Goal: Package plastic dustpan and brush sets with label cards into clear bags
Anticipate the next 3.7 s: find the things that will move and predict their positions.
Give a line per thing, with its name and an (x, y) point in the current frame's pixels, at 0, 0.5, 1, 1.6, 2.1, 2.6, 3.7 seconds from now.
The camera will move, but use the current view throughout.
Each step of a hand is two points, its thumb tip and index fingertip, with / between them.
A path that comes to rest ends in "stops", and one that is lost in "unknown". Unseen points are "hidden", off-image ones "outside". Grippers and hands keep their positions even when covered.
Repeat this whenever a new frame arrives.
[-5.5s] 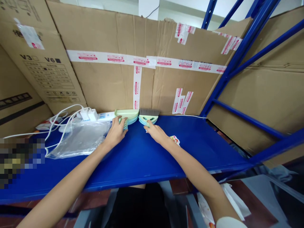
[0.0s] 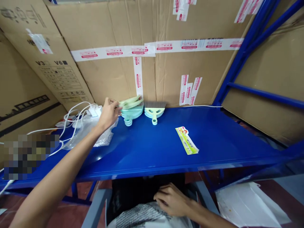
green plastic dustpan: (130, 101) (142, 142) (145, 144) (126, 143) stops
green plastic dustpan: (132, 104) (150, 152) (151, 154) (155, 141) (157, 141) stops
left hand: (120, 108)/(120, 110) (129, 180)/(137, 183) (118, 178)/(127, 177) (117, 178)/(122, 171) (126, 139)/(134, 131) (129, 138)/(134, 135) (122, 127)/(122, 128)
right hand: (159, 200)/(155, 203) (159, 151)/(157, 146) (163, 153)/(162, 155) (174, 141)/(172, 145) (168, 141)/(163, 131) (166, 137)/(163, 129) (173, 118)/(171, 118)

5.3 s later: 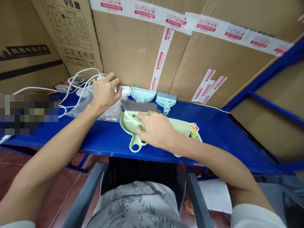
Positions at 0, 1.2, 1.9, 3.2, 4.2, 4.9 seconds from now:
green hand brush with grey bristles: (137, 115) (141, 125) stops
green plastic dustpan: (180, 129) (180, 129) (174, 132) stops
stack of yellow-green label cards: (195, 132) (195, 132) (195, 132) (195, 132) (195, 132) (205, 140)
left hand: (119, 86)/(123, 87) (129, 141)/(144, 133) (133, 135)/(146, 132) (118, 120)/(131, 106) (121, 120)/(134, 107) (118, 106)/(128, 88)
right hand: (140, 124)/(141, 120) (188, 143)/(175, 135) (178, 139)/(169, 135) (188, 135)/(183, 118) (187, 131)/(183, 116) (193, 129)/(195, 125)

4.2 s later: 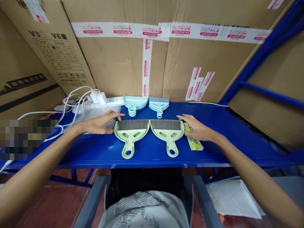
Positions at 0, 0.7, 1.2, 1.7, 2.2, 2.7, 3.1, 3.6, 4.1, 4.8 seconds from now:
yellow-green label card: hidden hidden (196, 132) (196, 131) (197, 132) (199, 129) (149, 112) (135, 112) (141, 114) (132, 127)
yellow-green label card: hidden (193, 136) (201, 130) (203, 128) (200, 129) (206, 126) (158, 114) (134, 118) (156, 116) (169, 125)
left hand: (114, 130)/(125, 116) (106, 118)/(114, 99) (112, 110)/(117, 97) (116, 108)/(120, 100) (118, 111)/(122, 105) (119, 110)/(121, 105) (147, 115)/(150, 105) (134, 113)/(137, 107) (140, 117)/(145, 104) (131, 126)/(136, 124)
right hand: (182, 131)/(176, 117) (188, 128)/(190, 124) (193, 122)/(193, 122) (196, 117)/(197, 119) (187, 125)/(189, 122) (195, 118)/(197, 118) (155, 100)/(161, 100) (157, 111)/(156, 105) (156, 114)/(159, 105) (173, 124)/(170, 120)

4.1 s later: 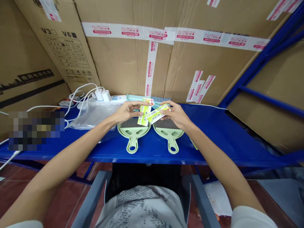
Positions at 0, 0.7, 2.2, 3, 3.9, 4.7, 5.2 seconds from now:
yellow-green label card: (145, 112) (135, 124) stops
yellow-green label card: (158, 115) (171, 124) stops
stack of yellow-green label cards: (194, 144) (194, 144) (194, 144) (196, 138) (189, 136) (191, 140) (191, 140)
left hand: (144, 114)/(149, 103) (134, 124)/(139, 122) (131, 107)/(134, 107) (131, 110)/(134, 110) (132, 111)/(134, 112) (132, 111)/(134, 112) (140, 116)/(142, 117)
right hand: (159, 112)/(162, 105) (174, 123)/(171, 119) (173, 119)/(171, 114) (190, 130)/(188, 125) (189, 129)/(188, 125) (185, 121)/(184, 117) (182, 139)/(166, 115)

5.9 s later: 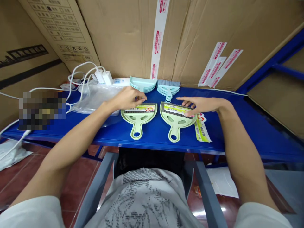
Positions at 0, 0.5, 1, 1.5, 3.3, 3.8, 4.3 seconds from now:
green hand brush with grey bristles: (178, 117) (177, 117) (178, 118) (171, 98) (167, 83) (167, 83) (174, 79)
green plastic dustpan: (178, 119) (177, 119) (179, 120) (171, 99) (169, 84) (169, 84) (176, 80)
yellow-green label card: (179, 110) (179, 110) (180, 111) (179, 96) (179, 88) (178, 87) (185, 83)
clear plastic bag: (95, 100) (95, 100) (95, 100) (95, 100) (103, 100) (102, 96) (101, 92)
left hand: (144, 100)/(146, 101) (144, 100)/(145, 102) (143, 99)/(145, 100) (159, 100)/(162, 89) (125, 81)/(120, 84) unknown
right hand: (184, 116)/(176, 101) (169, 99)/(179, 107) (169, 104)/(183, 109) (177, 82)/(179, 98) (179, 103)/(180, 70) (178, 101)/(181, 69) (183, 98)/(188, 65)

